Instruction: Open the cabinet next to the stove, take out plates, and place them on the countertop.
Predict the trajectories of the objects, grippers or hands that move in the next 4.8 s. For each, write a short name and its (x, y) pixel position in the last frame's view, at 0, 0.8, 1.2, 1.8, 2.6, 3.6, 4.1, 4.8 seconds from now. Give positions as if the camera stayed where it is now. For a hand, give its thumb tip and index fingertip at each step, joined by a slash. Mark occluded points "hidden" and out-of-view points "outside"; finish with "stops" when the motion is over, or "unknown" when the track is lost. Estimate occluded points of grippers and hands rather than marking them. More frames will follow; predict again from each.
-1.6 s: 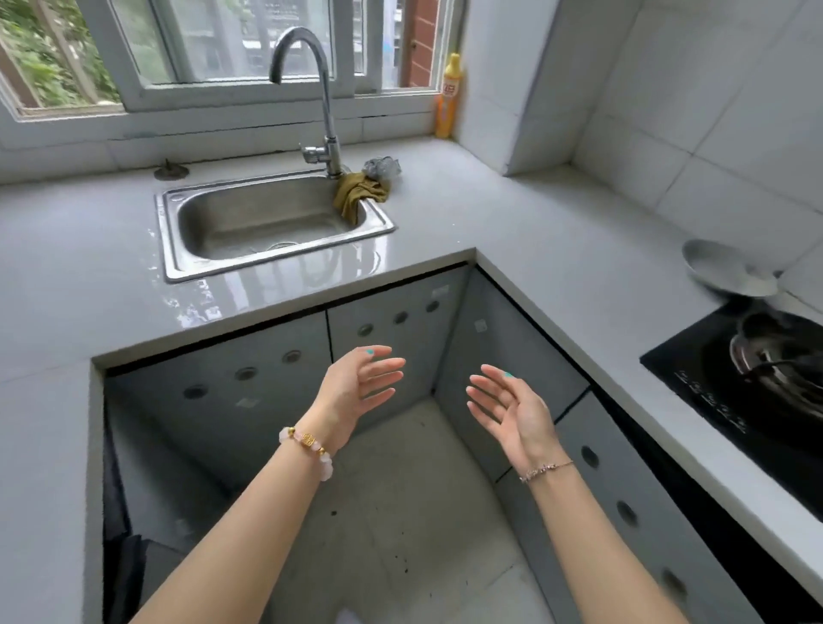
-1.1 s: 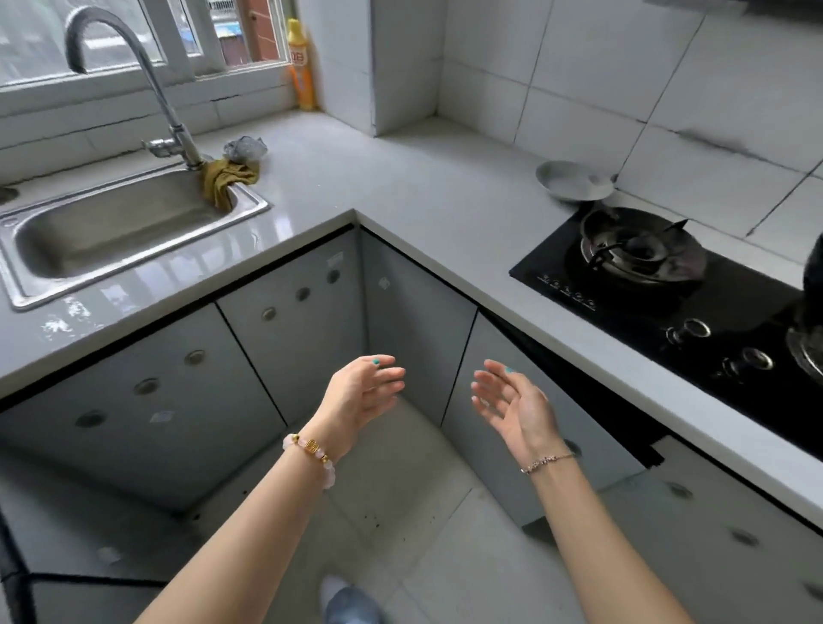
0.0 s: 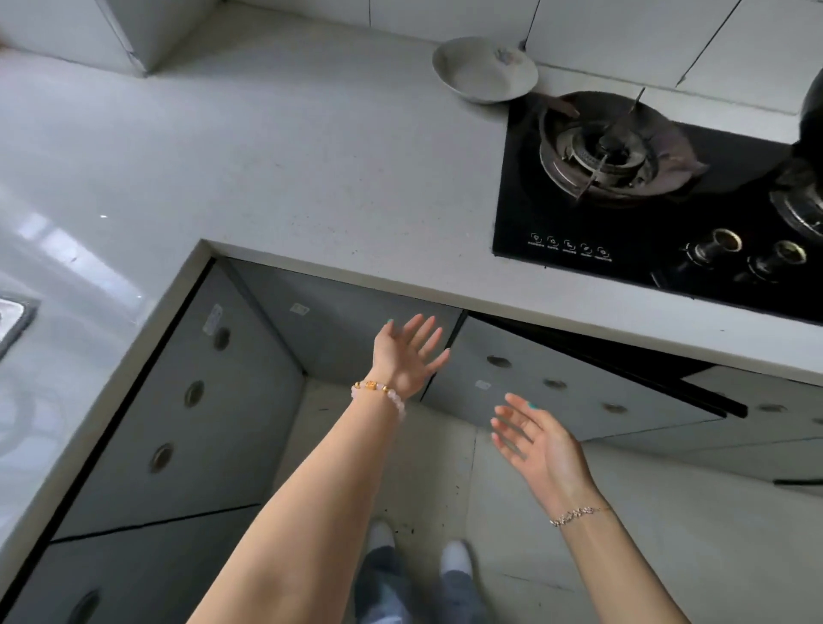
gray cabinet door: (337, 322) (338, 324) (333, 343) (312, 376) (241, 421) (195, 404) stops
left hand: (395, 322)/(427, 318) (395, 304)/(429, 301) (372, 356)/(409, 352) (302, 413)/(336, 432) (118, 490)/(171, 491) (269, 446)/(288, 421) (281, 392)/(303, 381) (304, 353)/(318, 351)
right hand: (521, 405)/(502, 398) (523, 414)/(504, 405) (523, 406)/(503, 398) (477, 401)/(450, 397) (377, 429)/(354, 428) (445, 406)/(421, 403) (427, 375)/(408, 372) (392, 359)/(379, 355)

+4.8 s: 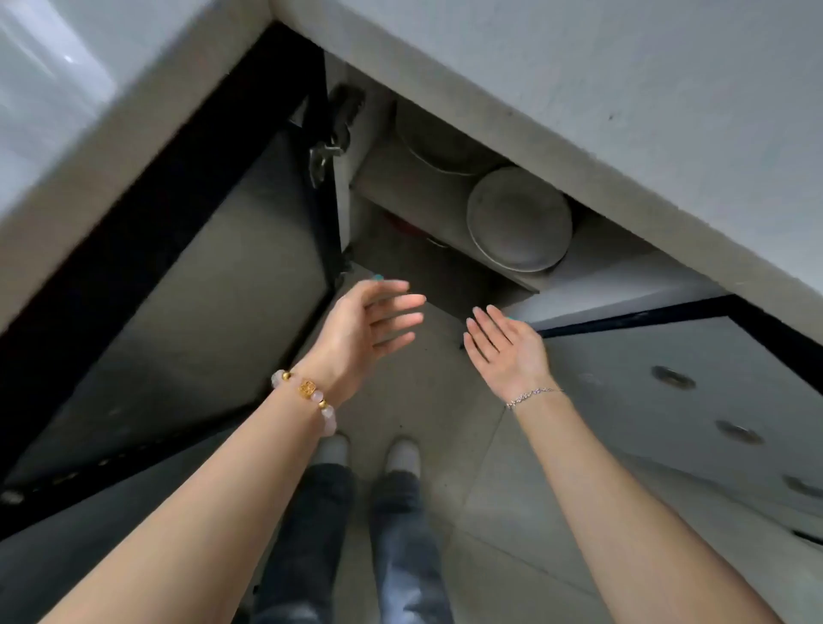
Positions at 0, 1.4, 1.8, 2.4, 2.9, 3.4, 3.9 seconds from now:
white plate with pale pink flowers: (518, 220) (494, 271) (472, 375) (693, 364) outside outside outside
left hand: (384, 281)/(411, 285) (347, 305)/(380, 311) (247, 343)/(322, 354) unknown
right hand: (501, 320)/(482, 308) (473, 329)/(473, 320) (462, 476)/(461, 453) outside unknown

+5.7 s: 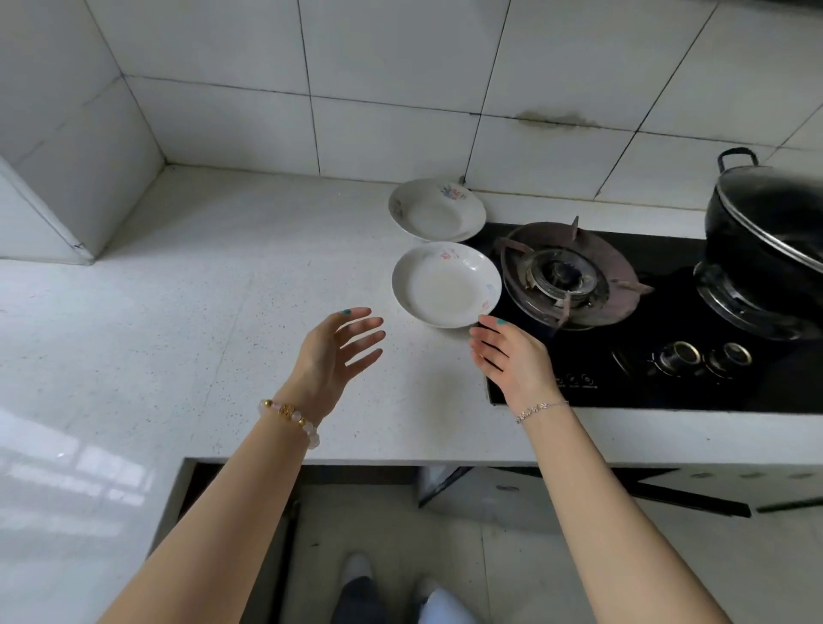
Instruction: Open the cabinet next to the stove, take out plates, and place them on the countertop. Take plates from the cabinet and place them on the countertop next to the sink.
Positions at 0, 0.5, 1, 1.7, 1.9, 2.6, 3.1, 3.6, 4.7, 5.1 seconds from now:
gray cabinet door: (264, 573) (264, 573) (264, 573) (264, 573) (264, 573) (264, 573) (264, 573) (264, 573) (264, 573) outside
scalloped plate with red patterns: (321, 423) (321, 423) (321, 423) (321, 423) (321, 423) (325, 384) (327, 459) outside hidden hidden
left hand: (350, 317)/(373, 314) (364, 448)/(390, 437) outside (321, 516)/(333, 510) (306, 483)/(323, 475) (321, 406)/(322, 400) (322, 483)/(321, 482) outside outside unknown
right hand: (493, 322)/(478, 319) (530, 424)/(510, 419) (479, 572)/(462, 573) (390, 506)/(378, 503) (381, 483)/(367, 481) (387, 433)/(376, 430) (396, 475)/(382, 471) (380, 575)/(360, 579) outside outside

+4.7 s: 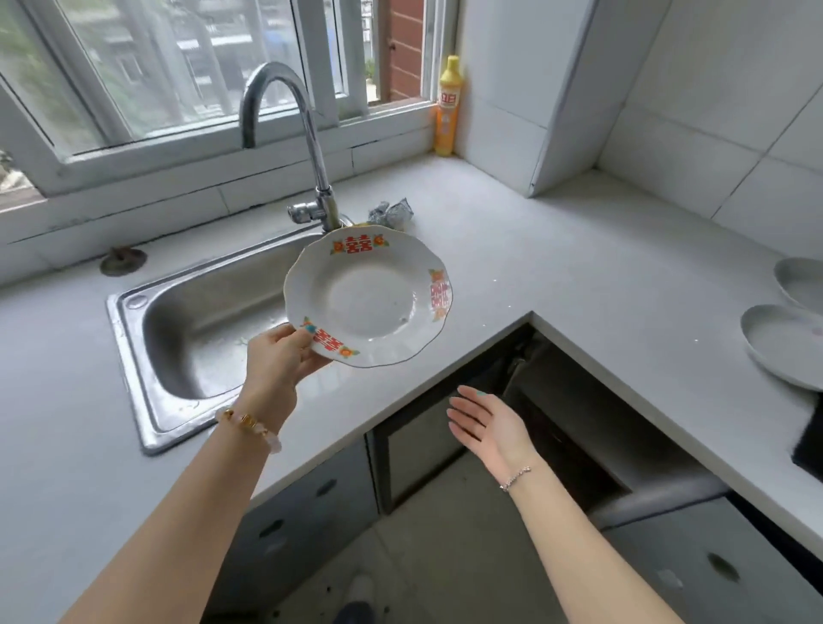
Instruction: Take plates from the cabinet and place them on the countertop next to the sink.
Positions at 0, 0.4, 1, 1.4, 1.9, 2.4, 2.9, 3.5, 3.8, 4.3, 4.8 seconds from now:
gray cabinet door: (431, 431) (444, 416) (445, 415) (462, 426) (495, 441) (550, 489) (529, 455) stops
scalloped plate with red patterns: (368, 296) (325, 311) (338, 325) (359, 337) (414, 353) (521, 371) (568, 369) (520, 313) (467, 265) (376, 266) (241, 307)
left hand: (314, 333)/(320, 330) (274, 345)/(280, 342) (284, 356)/(289, 354) (304, 373)/(310, 370) (362, 389)/(369, 386) (471, 400)/(479, 403) (519, 394)/(528, 397) (475, 325)/(481, 324) (424, 268)/(428, 266) (330, 273)/(341, 273) (224, 344)/(222, 331)
right hand: (474, 396)/(456, 392) (403, 466)/(387, 436) (416, 493)/(394, 447) (455, 500)/(417, 464) (523, 547)/(491, 533) (657, 498)/(640, 482) (754, 460)/(713, 436) (611, 328)/(591, 321) (525, 270)/(515, 265) (425, 261)/(418, 256) (309, 264)/(297, 266)

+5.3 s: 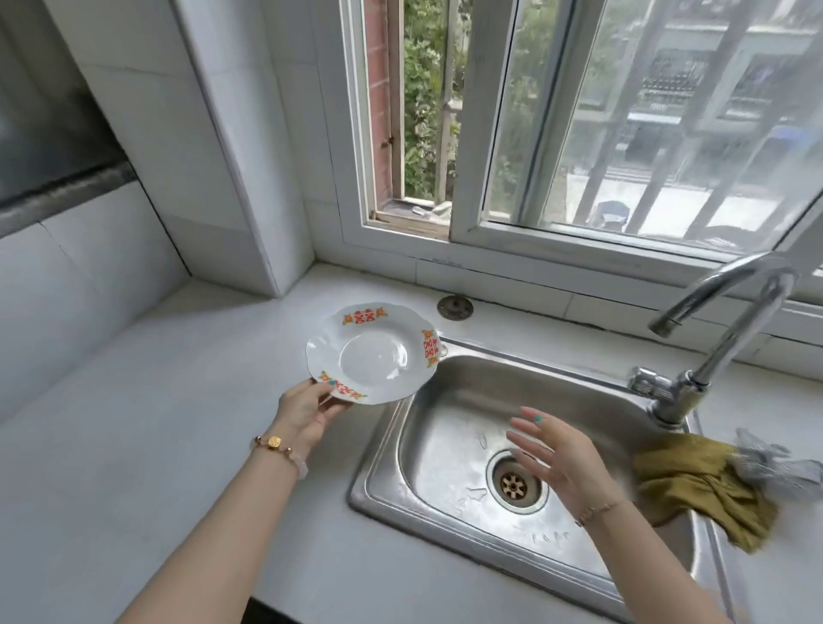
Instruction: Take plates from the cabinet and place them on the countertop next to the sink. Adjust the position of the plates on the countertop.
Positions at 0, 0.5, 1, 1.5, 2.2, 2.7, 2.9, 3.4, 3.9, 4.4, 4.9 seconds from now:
scalloped plate with red patterns: (373, 352) (379, 333) (397, 336) (395, 329) (397, 322) (397, 322) (397, 322) hidden hidden hidden hidden
left hand: (336, 395)/(339, 382) (341, 356)/(343, 345) (356, 354)/(361, 348) (359, 345)/(362, 342) (403, 329)/(417, 327) (578, 449)/(602, 472) (732, 601)/outside unknown
right hand: (530, 420)/(518, 412) (490, 408)/(480, 397) (477, 393)/(465, 383) (482, 400)/(471, 389) (512, 388)/(499, 374) (698, 562)/(680, 536) outside unknown

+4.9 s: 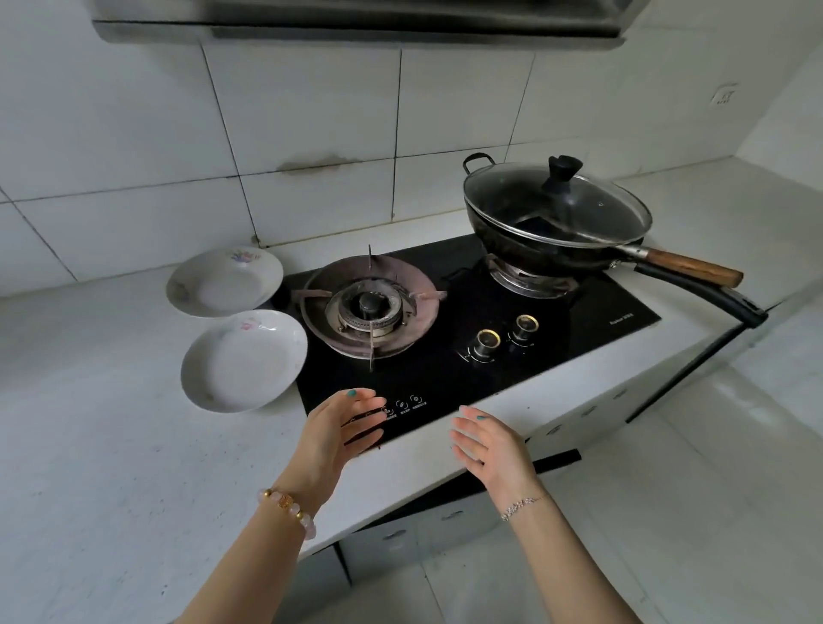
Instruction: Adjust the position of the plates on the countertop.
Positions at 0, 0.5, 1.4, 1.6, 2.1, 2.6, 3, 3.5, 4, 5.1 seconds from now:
white plate with pale pink flowers: (244, 360) (244, 360) (254, 364) (253, 363) (244, 367) (243, 364) (244, 366) (250, 376) (242, 387) (251, 420)
left hand: (358, 396)/(377, 395) (266, 354)/(281, 351) (171, 375)/(170, 368) (197, 387)/(185, 372) (185, 394)/(174, 373) (173, 389)/(178, 372) (170, 386)/(180, 375) (170, 401)/(187, 390) (166, 414)/(179, 403) (123, 390)/(157, 396)
right hand: (475, 420)/(457, 410) (386, 333)/(365, 329) (303, 336)/(301, 326) (300, 342)/(281, 336) (294, 347)/(279, 342) (291, 343)/(276, 337) (293, 343)/(286, 338) (303, 349)/(299, 342) (299, 362)/(293, 357) (316, 340)/(309, 342)

